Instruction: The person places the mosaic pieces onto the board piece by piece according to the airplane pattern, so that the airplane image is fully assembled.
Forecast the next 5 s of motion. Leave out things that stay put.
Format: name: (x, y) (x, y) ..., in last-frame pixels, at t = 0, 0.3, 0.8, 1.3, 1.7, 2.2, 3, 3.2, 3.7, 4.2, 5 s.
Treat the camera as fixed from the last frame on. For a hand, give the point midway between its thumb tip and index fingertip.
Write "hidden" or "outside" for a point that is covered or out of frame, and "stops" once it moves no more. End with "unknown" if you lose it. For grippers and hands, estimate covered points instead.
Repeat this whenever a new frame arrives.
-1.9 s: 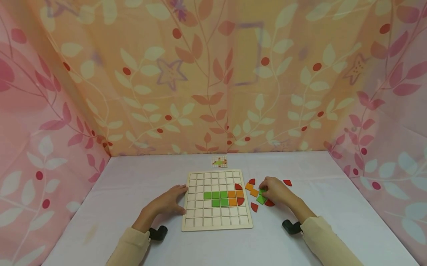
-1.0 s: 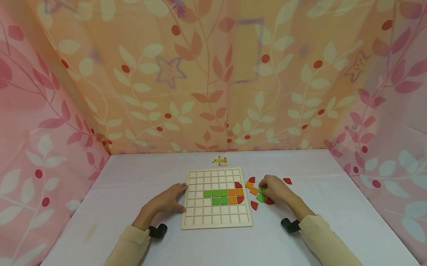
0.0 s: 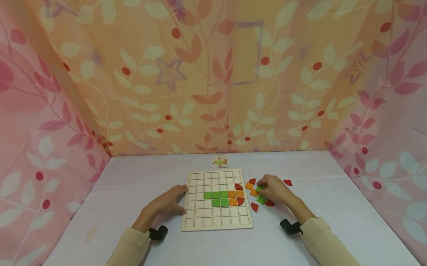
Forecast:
green square mosaic tile: (260, 189) (254, 188) (244, 189) (234, 189) (225, 192) (216, 195) (210, 199) (208, 201) stops
right hand: (257, 191) (251, 190) (241, 190) (230, 192) (222, 194) (213, 198) (205, 204) stops

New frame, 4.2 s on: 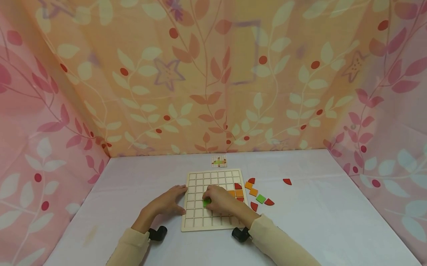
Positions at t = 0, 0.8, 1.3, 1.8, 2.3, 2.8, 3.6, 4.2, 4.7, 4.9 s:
right hand: (203, 205) (205, 203) (214, 200) (229, 195) (245, 193) (256, 197) stops

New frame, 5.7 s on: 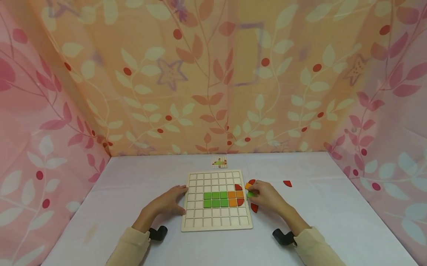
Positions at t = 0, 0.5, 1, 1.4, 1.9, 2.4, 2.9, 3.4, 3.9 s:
green square mosaic tile: (252, 194) (239, 191) (230, 189) (223, 190) (218, 191) (213, 194) (205, 197) (199, 201) (198, 203)
right hand: (247, 197) (236, 193) (226, 191) (220, 192) (215, 193) (209, 194) (201, 199) (196, 205) (195, 206)

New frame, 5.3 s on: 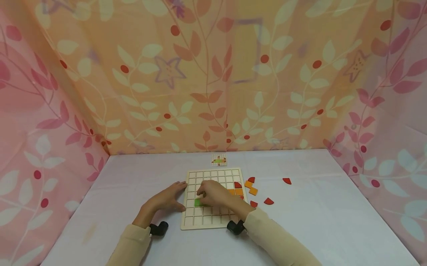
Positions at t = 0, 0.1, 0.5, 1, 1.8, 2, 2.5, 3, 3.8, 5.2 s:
red quarter-circle mosaic tile: (252, 180) (252, 180) (252, 180) (251, 179) (251, 179) (251, 179) (251, 179) (251, 178) (252, 179) (235, 175)
right hand: (197, 200) (200, 199) (209, 198) (229, 189) (249, 181) (249, 181) (250, 182) (250, 183) (251, 182) (231, 178)

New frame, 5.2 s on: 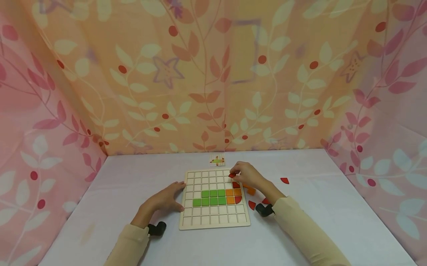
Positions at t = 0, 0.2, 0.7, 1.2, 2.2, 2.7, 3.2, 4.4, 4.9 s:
red quarter-circle mosaic tile: (233, 175) (228, 176) (216, 178) (208, 183) (198, 191) (197, 194) stops
right hand: (230, 178) (225, 178) (215, 182) (205, 187) (195, 195) (195, 197) (195, 197) (197, 190) (212, 180)

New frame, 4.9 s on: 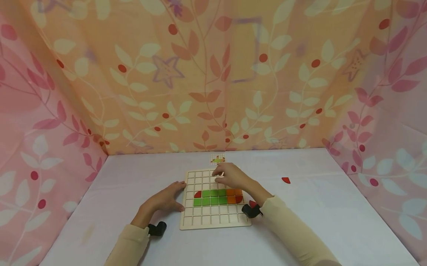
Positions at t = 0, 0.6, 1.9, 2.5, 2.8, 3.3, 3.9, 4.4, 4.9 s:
red quarter-circle mosaic tile: (252, 204) (252, 204) (253, 205) (254, 206) (253, 204) (254, 203) (253, 198) (248, 193) (239, 187)
right hand: (213, 180) (237, 184) (250, 208) (251, 209) (250, 208) (252, 207) (250, 203) (244, 197) (236, 193)

